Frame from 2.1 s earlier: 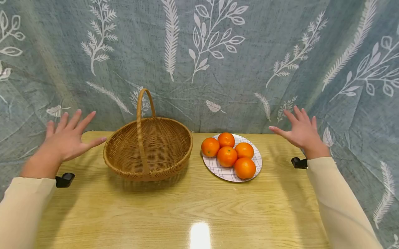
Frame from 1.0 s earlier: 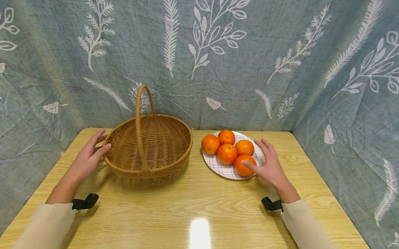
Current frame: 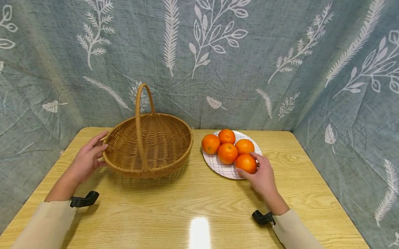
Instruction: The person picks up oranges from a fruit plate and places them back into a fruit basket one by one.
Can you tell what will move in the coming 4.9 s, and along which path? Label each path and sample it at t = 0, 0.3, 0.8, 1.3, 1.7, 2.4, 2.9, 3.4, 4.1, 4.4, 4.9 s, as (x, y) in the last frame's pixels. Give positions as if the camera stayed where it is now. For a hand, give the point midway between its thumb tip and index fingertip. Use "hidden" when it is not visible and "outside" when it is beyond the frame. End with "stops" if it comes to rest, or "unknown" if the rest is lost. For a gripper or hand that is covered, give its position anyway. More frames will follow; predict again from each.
orange: (246, 165) (247, 164) (238, 152) (216, 139) (203, 130) (175, 120) (156, 122) (148, 127) (144, 142) (148, 145) (149, 146)
right hand: (234, 160) (235, 159) (227, 148) (206, 134) (193, 125) (166, 114) (149, 116) (140, 123) (137, 136) (137, 139) (138, 140)

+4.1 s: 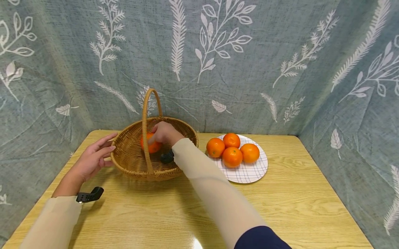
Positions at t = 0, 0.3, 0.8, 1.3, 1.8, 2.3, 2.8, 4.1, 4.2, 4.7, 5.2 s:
orange: (152, 143) (155, 146) (156, 147) (168, 155) stops
orange: (249, 154) (249, 154) (249, 154) (249, 154) (249, 154) (249, 154) (249, 154) (251, 151) (252, 149) (248, 143) (233, 138)
right hand: (144, 138) (144, 141) (144, 142) (149, 127) (182, 119) (220, 133) (236, 141) (240, 148) (240, 146) (236, 140) (222, 135)

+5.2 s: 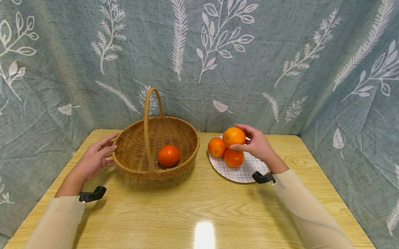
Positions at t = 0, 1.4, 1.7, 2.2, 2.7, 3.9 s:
orange: (234, 138) (192, 129) (181, 125) (165, 123) (155, 128) (157, 142)
right hand: (223, 135) (182, 125) (172, 121) (156, 120) (145, 124) (149, 138)

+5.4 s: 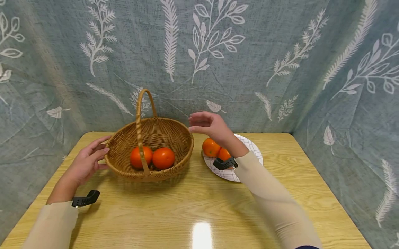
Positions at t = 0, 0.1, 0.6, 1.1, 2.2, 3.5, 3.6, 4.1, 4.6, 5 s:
orange: (228, 157) (228, 157) (228, 157) (228, 157) (228, 156) (216, 143) (213, 140) (194, 132) (177, 124) (163, 121)
right hand: (183, 123) (190, 124) (214, 138) (224, 147) (219, 153) (207, 141) (204, 139) (186, 129) (170, 121) (156, 119)

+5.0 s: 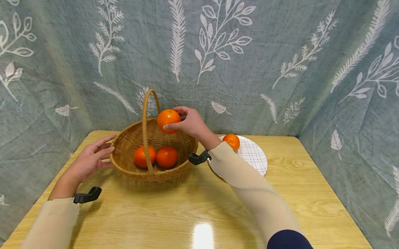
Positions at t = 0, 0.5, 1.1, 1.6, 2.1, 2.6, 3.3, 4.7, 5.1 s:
orange: (168, 121) (162, 124) (161, 135) (159, 139) stops
right hand: (161, 119) (155, 121) (153, 132) (151, 136) (153, 139) (155, 130) (183, 125) (223, 140) (222, 140)

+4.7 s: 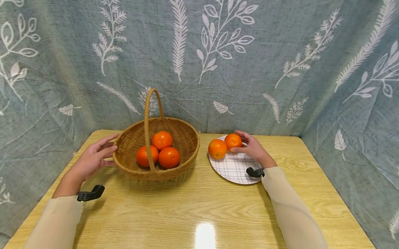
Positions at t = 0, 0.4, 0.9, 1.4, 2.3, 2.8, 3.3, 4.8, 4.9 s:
orange: (233, 142) (233, 143) (233, 137) (227, 129) (196, 126) (184, 134) (180, 139) stops
right hand: (225, 139) (224, 140) (224, 135) (218, 126) (187, 124) (175, 131) (170, 137) (191, 130) (196, 130)

